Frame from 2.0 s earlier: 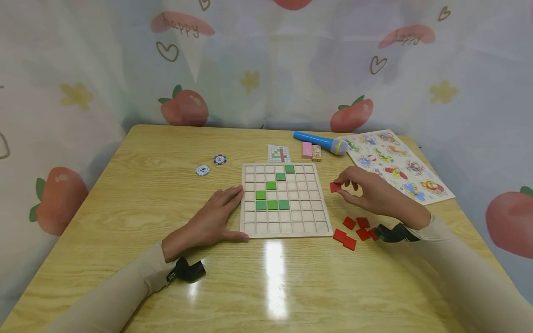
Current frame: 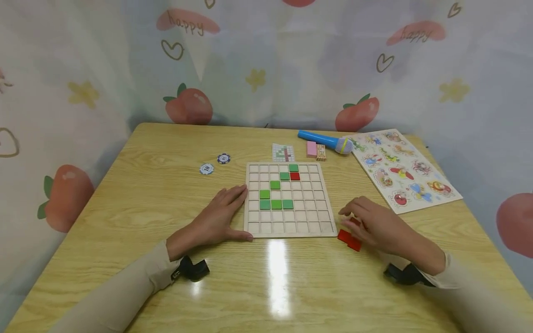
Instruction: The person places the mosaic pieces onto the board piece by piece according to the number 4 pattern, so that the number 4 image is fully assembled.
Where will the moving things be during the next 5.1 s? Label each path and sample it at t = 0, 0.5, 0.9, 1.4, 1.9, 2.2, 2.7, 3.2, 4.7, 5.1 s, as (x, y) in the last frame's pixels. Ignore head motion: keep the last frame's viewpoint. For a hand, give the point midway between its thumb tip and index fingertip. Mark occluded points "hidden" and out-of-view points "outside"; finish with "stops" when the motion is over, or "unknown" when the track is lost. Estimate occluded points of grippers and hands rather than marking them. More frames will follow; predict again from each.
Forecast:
red square mosaic tile: (344, 236) (344, 237) (345, 234) (339, 213) (309, 188) (298, 185) stops
red square mosaic tile: (354, 243) (354, 243) (354, 243) (354, 243) (354, 243) (354, 243) (354, 243) (354, 243) (358, 242) (355, 232)
right hand: (344, 221) (343, 239) (346, 236) (338, 216) (310, 192) (301, 188) (298, 188) (298, 187) (359, 247) (355, 236)

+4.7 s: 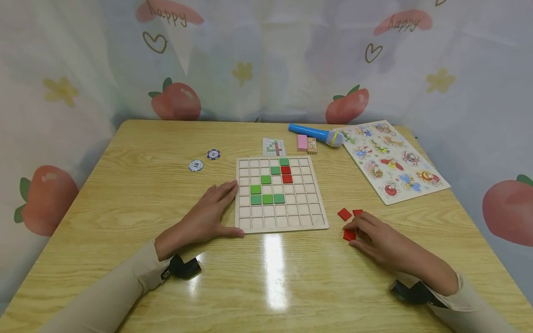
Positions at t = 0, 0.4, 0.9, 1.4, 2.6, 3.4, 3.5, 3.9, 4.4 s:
red square mosaic tile: (349, 235) (346, 225) (305, 193) (288, 189) stops
red square mosaic tile: (358, 213) (358, 213) (358, 213) (358, 213) (358, 213) (358, 213) (357, 213) (362, 209) (315, 199)
right hand: (350, 240) (346, 229) (308, 198) (291, 193) (368, 212) (365, 214) (365, 214) (367, 212) (323, 204)

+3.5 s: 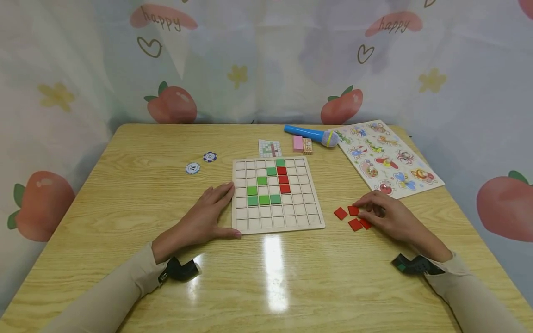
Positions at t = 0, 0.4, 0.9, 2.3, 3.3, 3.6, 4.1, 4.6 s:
red square mosaic tile: (353, 211) (357, 207) (311, 198) (286, 198) stops
red square mosaic tile: (366, 224) (366, 224) (366, 224) (366, 224) (367, 224) (360, 216) (309, 209) (287, 208)
right hand: (361, 212) (363, 210) (318, 203) (342, 196) (370, 225) (363, 221) (315, 215) (293, 216)

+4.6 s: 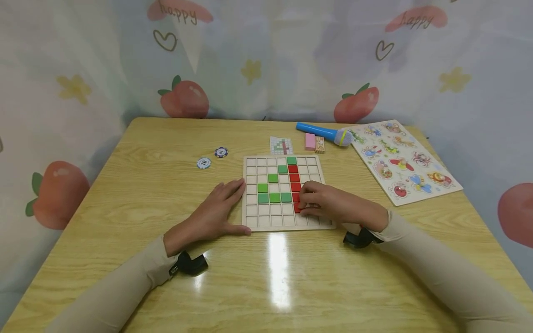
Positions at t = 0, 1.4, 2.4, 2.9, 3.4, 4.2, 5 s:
red square mosaic tile: hidden (368, 227) (351, 215) (306, 219) (300, 219) stops
right hand: (304, 216) (374, 226) (359, 221) (314, 226) (308, 228) (360, 210) (357, 216)

